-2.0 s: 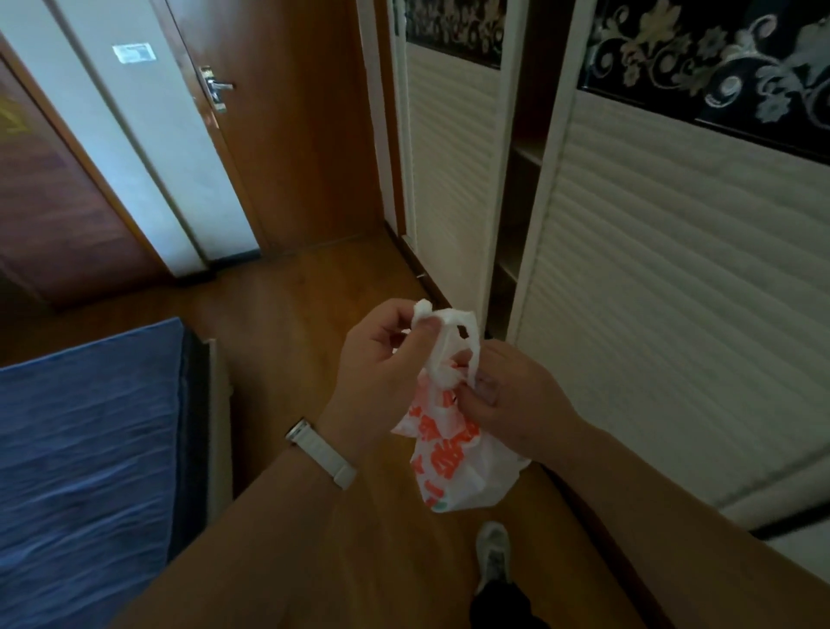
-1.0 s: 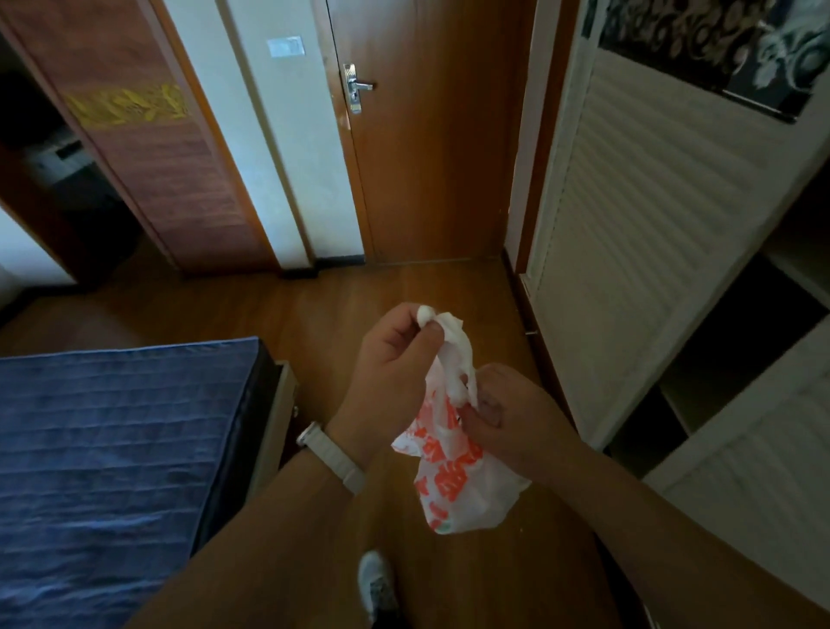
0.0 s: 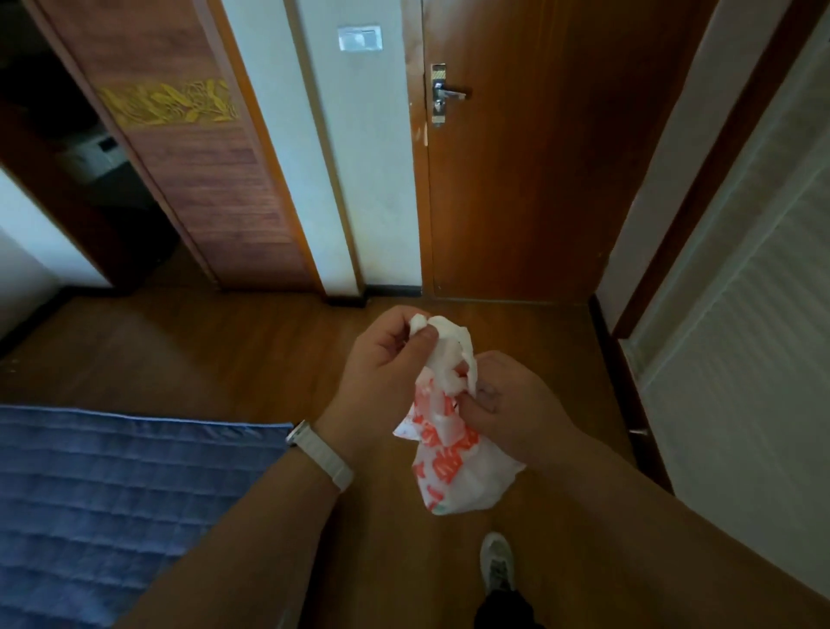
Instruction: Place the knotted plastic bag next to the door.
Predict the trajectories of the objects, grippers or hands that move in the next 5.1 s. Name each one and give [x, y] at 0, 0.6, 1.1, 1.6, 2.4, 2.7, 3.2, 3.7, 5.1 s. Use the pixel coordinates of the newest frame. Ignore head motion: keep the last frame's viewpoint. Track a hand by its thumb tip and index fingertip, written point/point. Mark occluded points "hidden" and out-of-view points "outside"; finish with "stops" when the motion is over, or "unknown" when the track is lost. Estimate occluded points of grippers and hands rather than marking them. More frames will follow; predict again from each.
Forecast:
white plastic bag with red print: [450, 434] [468, 244] [414, 194] [369, 173] [381, 166] [385, 195] [383, 254] [388, 283] [356, 193]
left hand: [430, 324]/[443, 328] [438, 173]/[451, 172] [391, 148]/[402, 148] [353, 131]/[359, 128] [370, 130]/[376, 130] [375, 164]/[379, 165] [375, 231]/[378, 233] [381, 271]/[382, 274] [360, 181]/[362, 177]
right hand: [447, 392]/[451, 374] [460, 236]/[460, 233] [417, 192]/[422, 190] [375, 173]/[379, 174] [381, 165]/[384, 169] [386, 199]/[387, 196] [387, 259]/[389, 255] [391, 286]/[390, 283] [373, 179]/[381, 177]

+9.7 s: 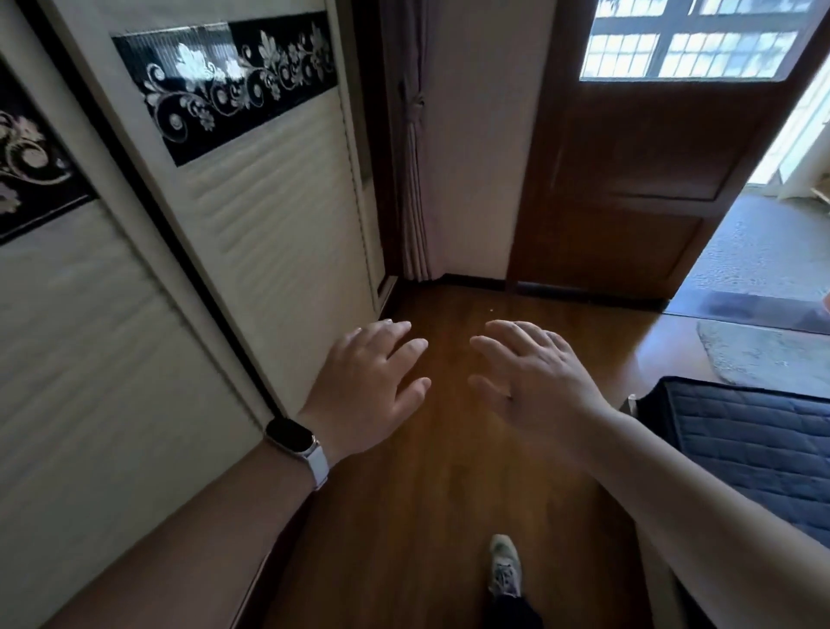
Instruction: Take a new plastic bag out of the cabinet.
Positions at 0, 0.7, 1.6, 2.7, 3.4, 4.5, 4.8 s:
white sliding wardrobe door with black floral band: [259, 149] [259, 149] [259, 149] [247, 84] [281, 75] [304, 72] [307, 69]
left hand: [423, 378]/[418, 343] [416, 237]/[402, 220] [190, 128]/[164, 107] [143, 73]/[118, 36] [211, 58]/[194, 26] [256, 49]/[245, 26] [266, 74]/[264, 49]
right hand: [474, 378]/[476, 341] [461, 225]/[450, 206] [280, 144]/[264, 127] [185, 95]/[166, 55] [238, 76]/[225, 42] [274, 68]/[264, 37] [279, 66]/[270, 43]

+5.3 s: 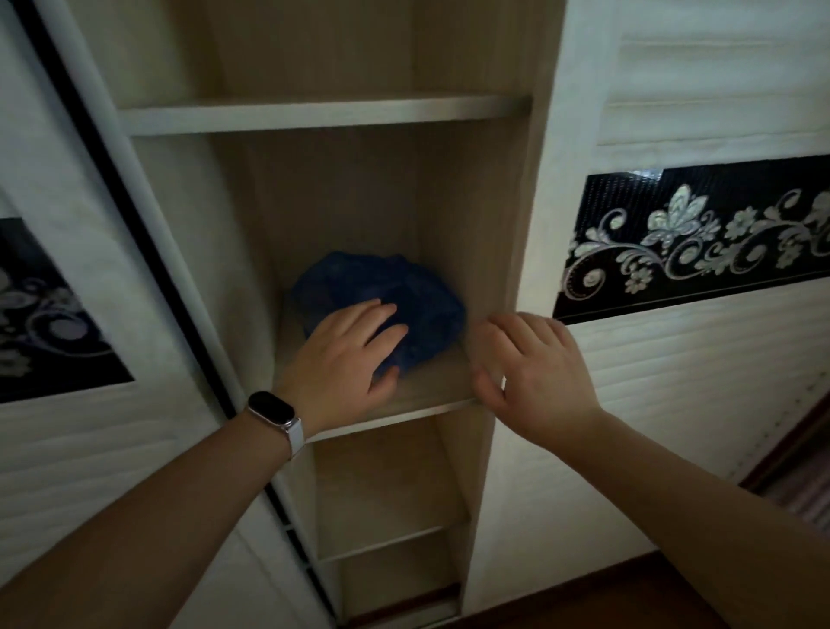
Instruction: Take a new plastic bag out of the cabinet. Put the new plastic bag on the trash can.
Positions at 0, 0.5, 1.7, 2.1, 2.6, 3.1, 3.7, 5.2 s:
blue plastic bag: [383, 301] [383, 301] [373, 304] [364, 339] [370, 439] outside hidden hidden
left hand: [391, 366]/[396, 329] [345, 405]/[342, 372] [334, 386]/[334, 382] [324, 392]/[324, 399] [328, 475]/[333, 471] outside unknown
right hand: [481, 356]/[484, 326] [412, 405]/[422, 371] [379, 377]/[396, 358] [372, 401]/[386, 408] [442, 485]/[455, 499] outside unknown

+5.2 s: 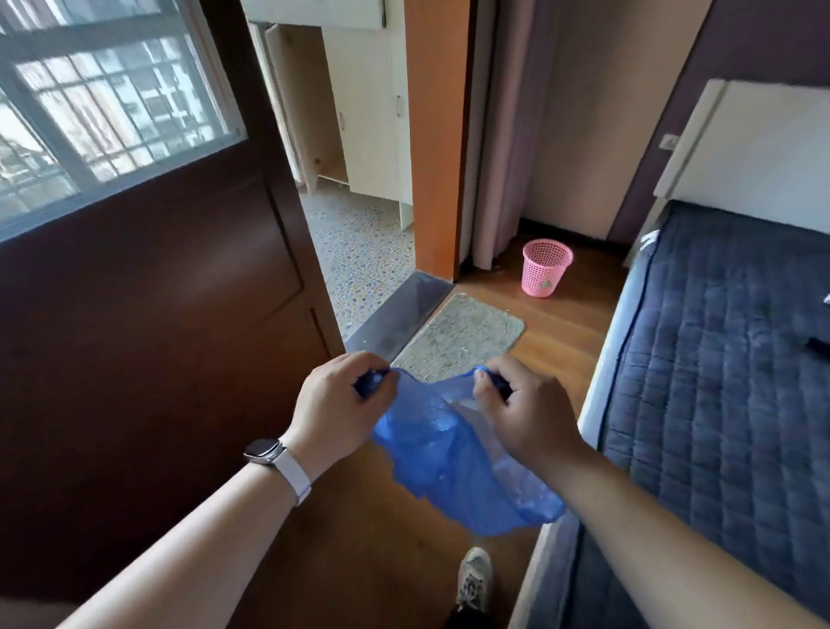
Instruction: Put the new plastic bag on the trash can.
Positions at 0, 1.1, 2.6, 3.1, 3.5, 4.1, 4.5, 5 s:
blue plastic bag: [454, 447] [518, 185] [635, 114] [619, 87] [596, 75] [597, 84] [590, 93] [573, 134]
left hand: [393, 373]/[388, 373] [488, 169]/[485, 177] [612, 108]/[609, 115] [602, 82]/[602, 87] [576, 77]/[577, 74] [574, 81]/[571, 83] [575, 93]/[575, 96] [563, 138]/[562, 141]
right hand: [483, 375]/[492, 392] [555, 147]/[558, 164] [663, 89]/[662, 103] [635, 62]/[637, 72] [612, 59]/[615, 66] [596, 73]/[601, 76] [589, 84]/[593, 88] [580, 130]/[582, 135]

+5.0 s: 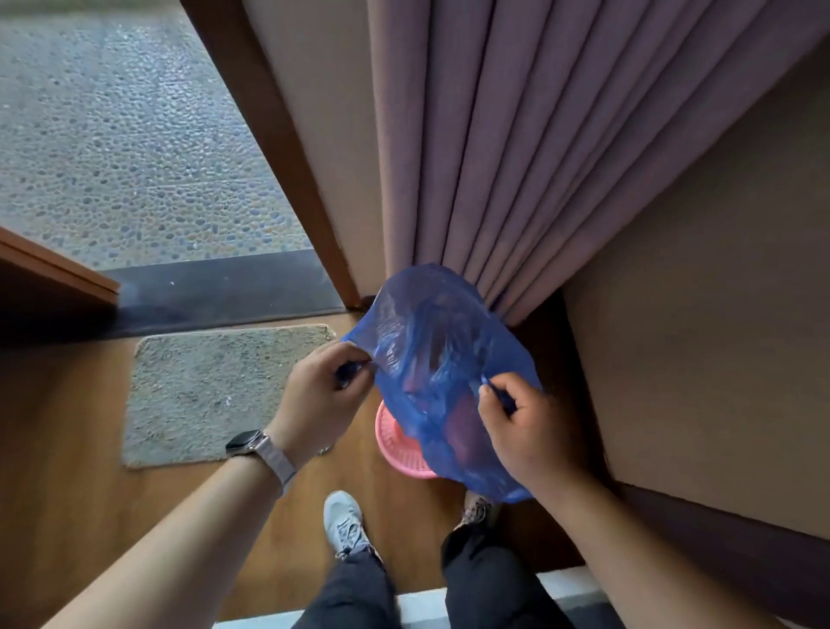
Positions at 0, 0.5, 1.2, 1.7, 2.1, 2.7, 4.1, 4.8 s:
blue plastic bag: [444, 379] [415, 438] [424, 468] [425, 443] [422, 442] [419, 444] [427, 435] [419, 443]
left hand: [369, 366]/[371, 368] [379, 436]/[381, 438] [411, 461]/[404, 455] [413, 440]/[402, 427] [404, 423]/[398, 420] [426, 464]/[423, 440] [413, 441]/[404, 434] [398, 485]/[404, 462]
right hand: [486, 388]/[489, 403] [444, 437]/[445, 444] [441, 443]/[444, 451] [446, 401]/[446, 404] [443, 405]/[446, 408] [430, 441]/[431, 432] [460, 421]/[460, 415] [454, 466]/[443, 452]

